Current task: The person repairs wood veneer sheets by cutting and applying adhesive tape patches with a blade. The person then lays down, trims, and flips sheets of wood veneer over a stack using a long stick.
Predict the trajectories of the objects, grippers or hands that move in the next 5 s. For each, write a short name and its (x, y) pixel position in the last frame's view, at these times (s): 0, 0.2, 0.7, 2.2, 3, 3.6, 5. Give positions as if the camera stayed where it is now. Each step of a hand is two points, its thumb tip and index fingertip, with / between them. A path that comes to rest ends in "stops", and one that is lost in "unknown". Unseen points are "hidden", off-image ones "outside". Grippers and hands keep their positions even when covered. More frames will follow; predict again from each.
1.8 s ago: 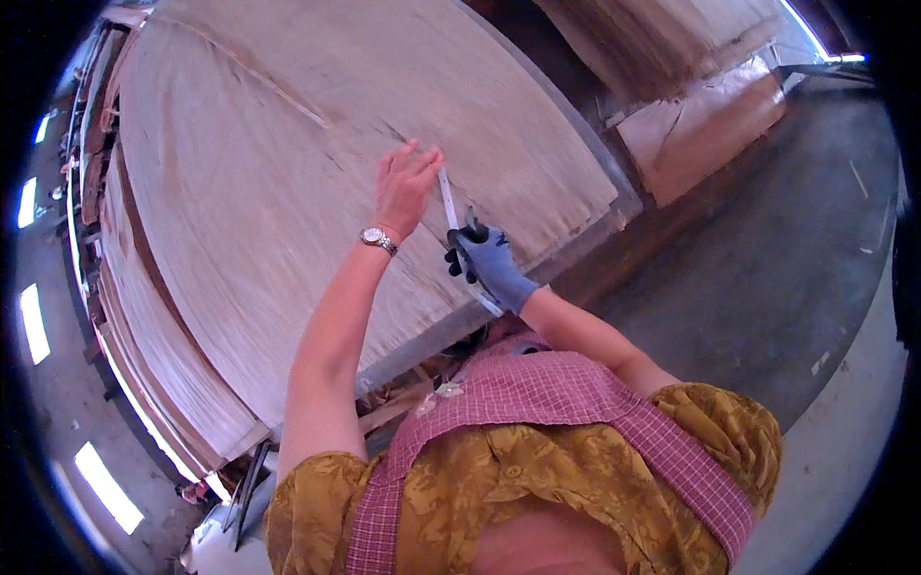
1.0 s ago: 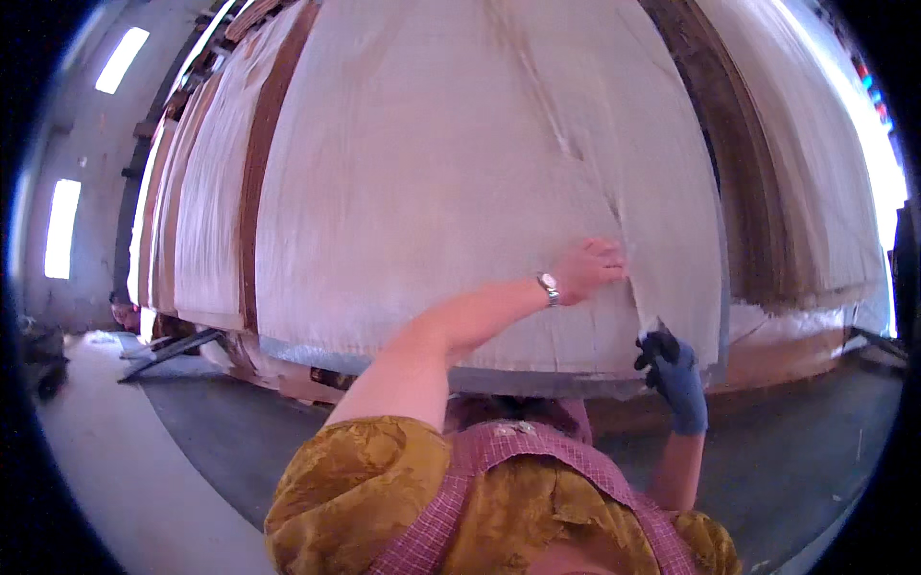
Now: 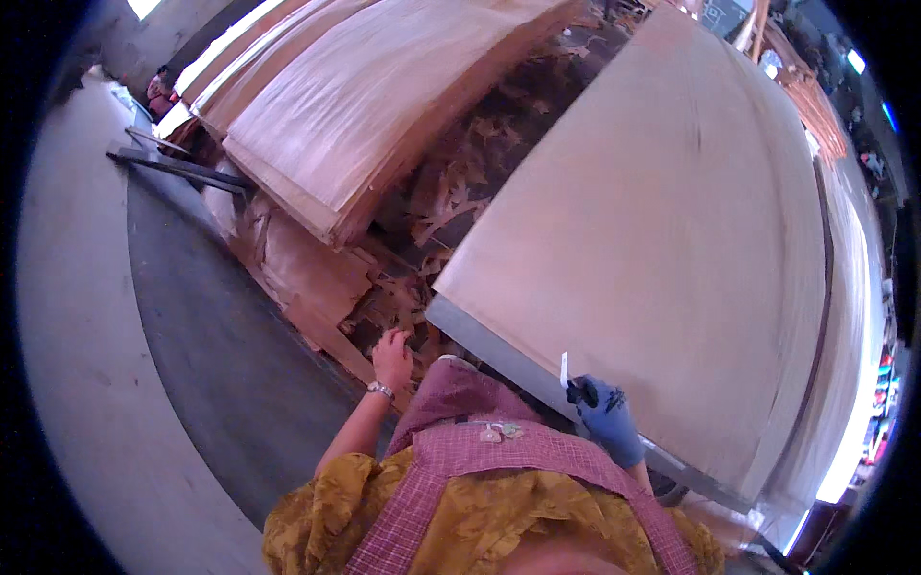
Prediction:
white adhesive tape strip: (564, 369) (490, 324) (472, 245) (695, 135) (608, 134) (663, 128) hidden
small metal blade: hidden hidden hidden (690, 141) (667, 168) (680, 126) (682, 80)
left hand: (403, 344)/(403, 331) (371, 328)/(372, 318) (362, 231)/(366, 230) (639, 106)/(646, 109) (663, 148)/(674, 154) (674, 112)/(687, 119) (665, 73)/(674, 69)
right hand: (581, 394)/(578, 387) (505, 349)/(503, 342) (475, 260)/(474, 257) (678, 129)/(680, 134) (662, 157)/(660, 161) (676, 117)/(673, 121) (676, 77)/(681, 85)

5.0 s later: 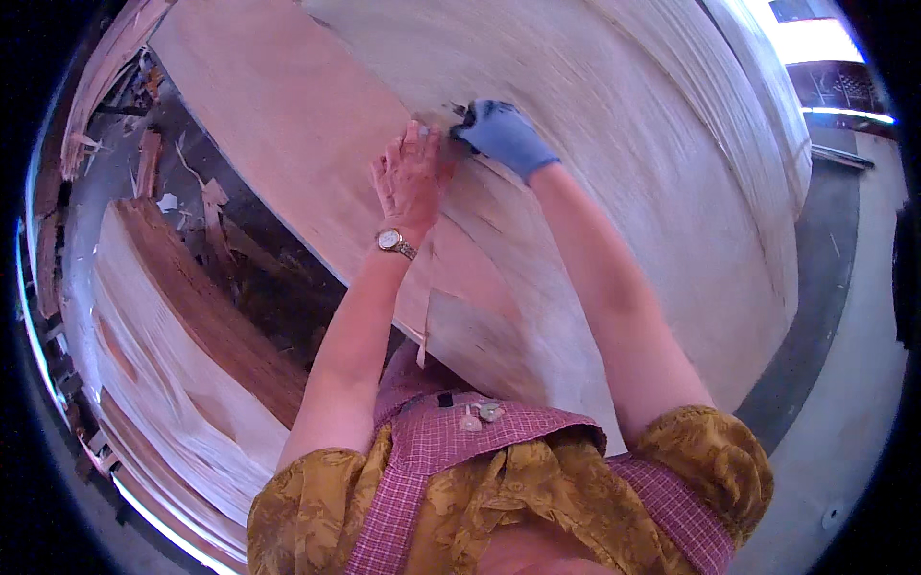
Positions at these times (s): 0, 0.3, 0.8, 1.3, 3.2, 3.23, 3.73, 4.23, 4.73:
white adhesive tape strip: hidden hidden (593, 256) (569, 307) (519, 285) (521, 281) (548, 303) (503, 259) (453, 212)
small metal blade: (460, 111) (496, 176) (471, 196) hidden (572, 213) (573, 212) hidden hidden hidden
left hand: (444, 163)/(435, 126) (434, 152)/(428, 121) (467, 242)/(455, 206) (459, 234)/(452, 200) (491, 252)/(494, 221) (503, 241)/(511, 211) (433, 200)/(433, 177) (441, 326)/(433, 291) (396, 240)/(384, 200)
right hand: (457, 131)/(472, 123) (491, 198)/(490, 199) (481, 210)/(484, 205) (479, 317)/(476, 311) (547, 218)/(540, 216) (547, 216)/(540, 217) (521, 263)/(513, 254) (449, 289)/(461, 277) (475, 210)/(477, 200)

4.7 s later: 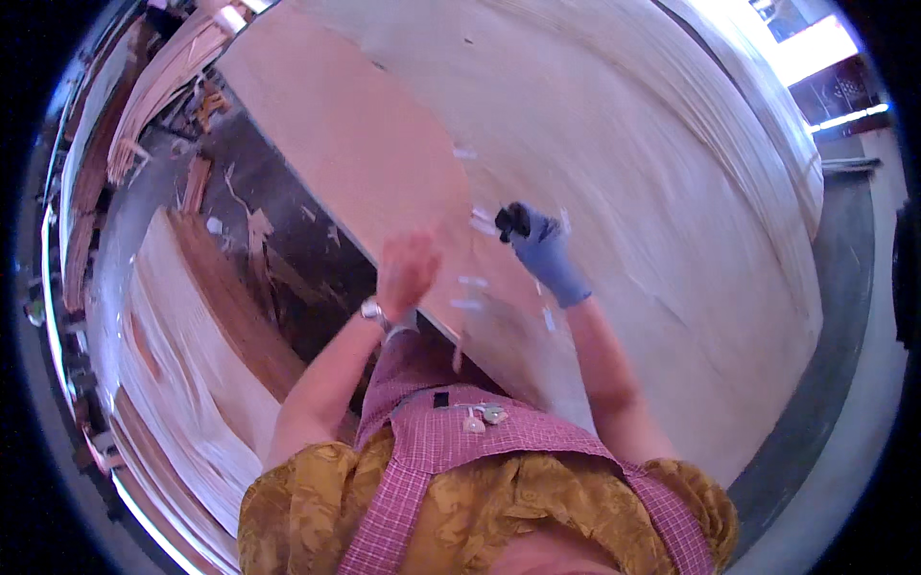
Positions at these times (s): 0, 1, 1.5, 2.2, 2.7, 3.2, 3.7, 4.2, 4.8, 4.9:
white adhesive tape strip: (485, 227) (392, 81) (333, 37) (298, 20) (278, 12) hidden hidden hidden (290, 13) (288, 15)
small metal blade: hidden (398, 78) (346, 34) (317, 67) (285, 14) (313, 18) (319, 34) hidden hidden hidden
long bamboo stick: (633, 75) (633, 75) (633, 75) (633, 75) (633, 75) (633, 75) (633, 75) (633, 75) outside outside
left hand: (436, 257)/(426, 221) (391, 108)/(396, 90) (313, 42)/(321, 23) (318, 58)/(332, 42) (262, 17)/outside (268, 23)/(281, 12) (269, 17)/(283, 9) outside outside outside
right hand: (504, 224)/(505, 218) (398, 86)/(408, 86) (333, 36)/(343, 41) (308, 66)/(310, 68) (275, 16)/(277, 17) (306, 20)/(312, 22) (311, 28)/(318, 44) (279, 24)/(280, 35) (298, 6)/(308, 9) (295, 7)/(304, 13)

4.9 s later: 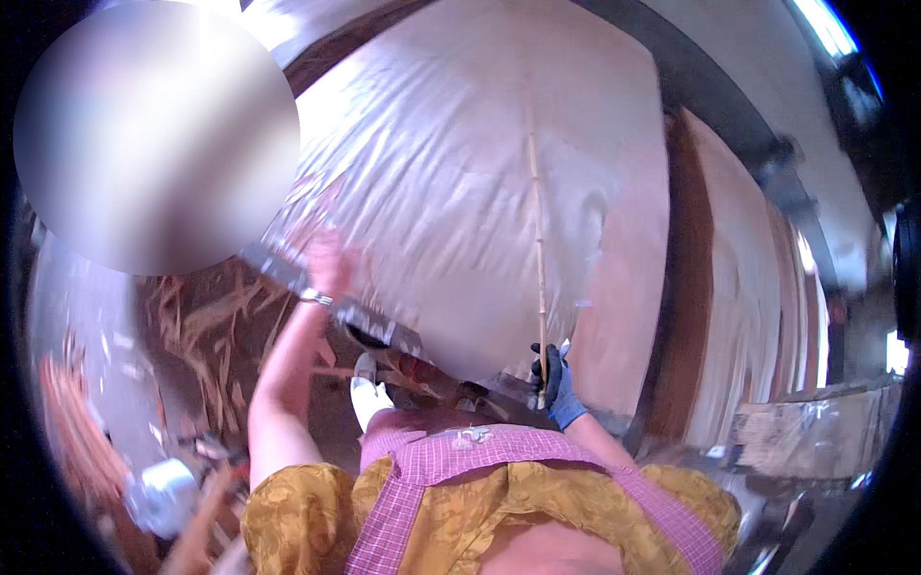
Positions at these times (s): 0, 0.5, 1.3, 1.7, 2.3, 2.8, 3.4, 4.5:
large patched veneer sheet: (482, 180) (490, 162) (582, 159) (581, 161) (643, 241) (709, 276) (751, 326) (763, 345)
long bamboo stick: (537, 194) (525, 183) (590, 193) (594, 191) hidden hidden hidden hidden
left hand: (350, 247)/(329, 240) (265, 186)/(252, 181) (598, 267)/(595, 263) (631, 295)/(631, 290) (513, 301)/(511, 300) (635, 411)/(623, 417) (649, 369)/(646, 368) (710, 392)/(705, 386)
right hand: (550, 349)/(536, 348) (493, 404)/(491, 409) (534, 327)/(540, 321) (543, 305)/(555, 297) (609, 319)/(598, 322) (745, 407)/(739, 413) (786, 423)/(782, 422) (773, 426)/(770, 430)

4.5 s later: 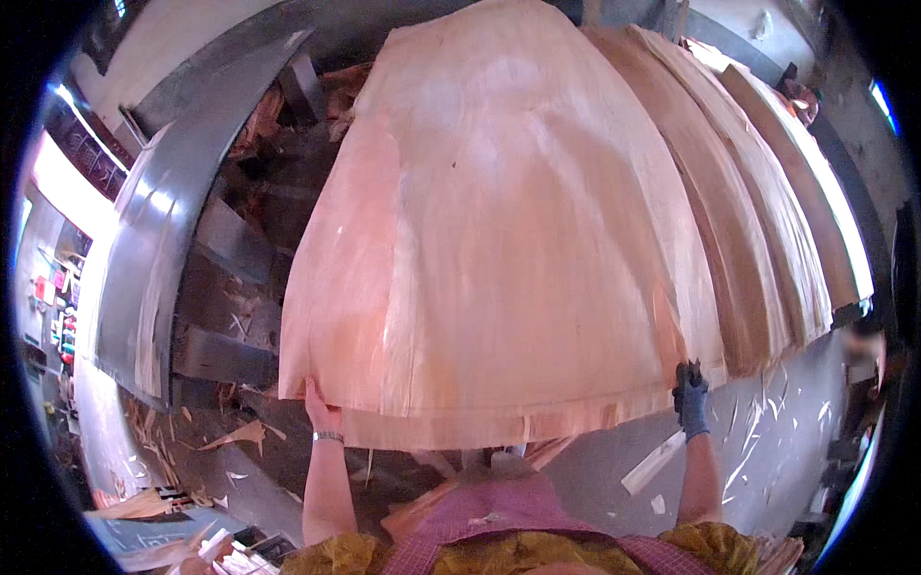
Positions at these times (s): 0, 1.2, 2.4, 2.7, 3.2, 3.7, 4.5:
large patched veneer sheet: (489, 223) (492, 344) (519, 358) (514, 357) (530, 331) (493, 223) (493, 223)
long bamboo stick: hidden hidden hidden hidden hidden (651, 334) (655, 238)
left hand: (309, 377)/(313, 369) (367, 432)/(369, 438) (356, 431)/(362, 435) (353, 433)/(358, 438) (348, 431)/(355, 427) (513, 406)/(501, 375) (505, 445)/(495, 432)
right hand: (682, 359)/(680, 369) (668, 383)/(672, 375) (657, 395)/(667, 384) (655, 399)/(664, 388) (655, 407)/(671, 391) (668, 434)/(667, 446) (676, 391)/(675, 398)

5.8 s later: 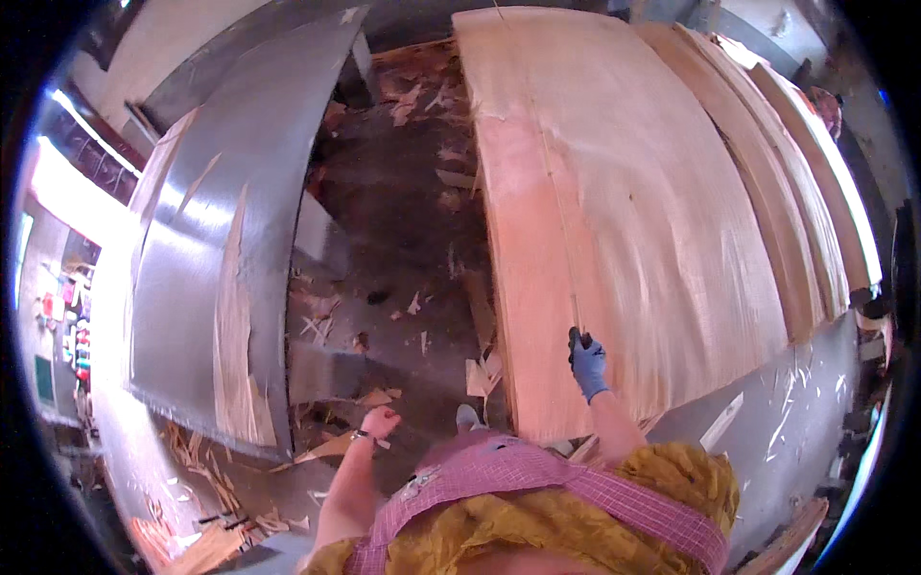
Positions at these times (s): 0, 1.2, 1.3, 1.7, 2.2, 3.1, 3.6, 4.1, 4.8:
long bamboo stick: (553, 180) (607, 172) (606, 176) (599, 185) (548, 148) (330, 191) (305, 253) (250, 273) (260, 306)
narrow torn veneer strip: hidden (476, 114) (476, 112) (474, 122) (434, 230) (300, 369) (282, 365) (271, 365) (273, 396)
left hand: (402, 415)/(395, 413) (476, 121)/(470, 124) (475, 120)/(469, 123) (473, 121)/(466, 126) (410, 239)/(402, 239) (232, 343)/(232, 346) (244, 373)/(226, 369) (241, 370)/(238, 363) (277, 427)/(248, 392)
right hand: (574, 331)/(575, 352) (567, 317)/(564, 323) (566, 318)/(563, 323) (563, 309)/(562, 318) (555, 289)/(554, 303) (428, 330)/(430, 340) (407, 391)/(414, 401) (342, 432)/(349, 440) (330, 438)/(342, 444)

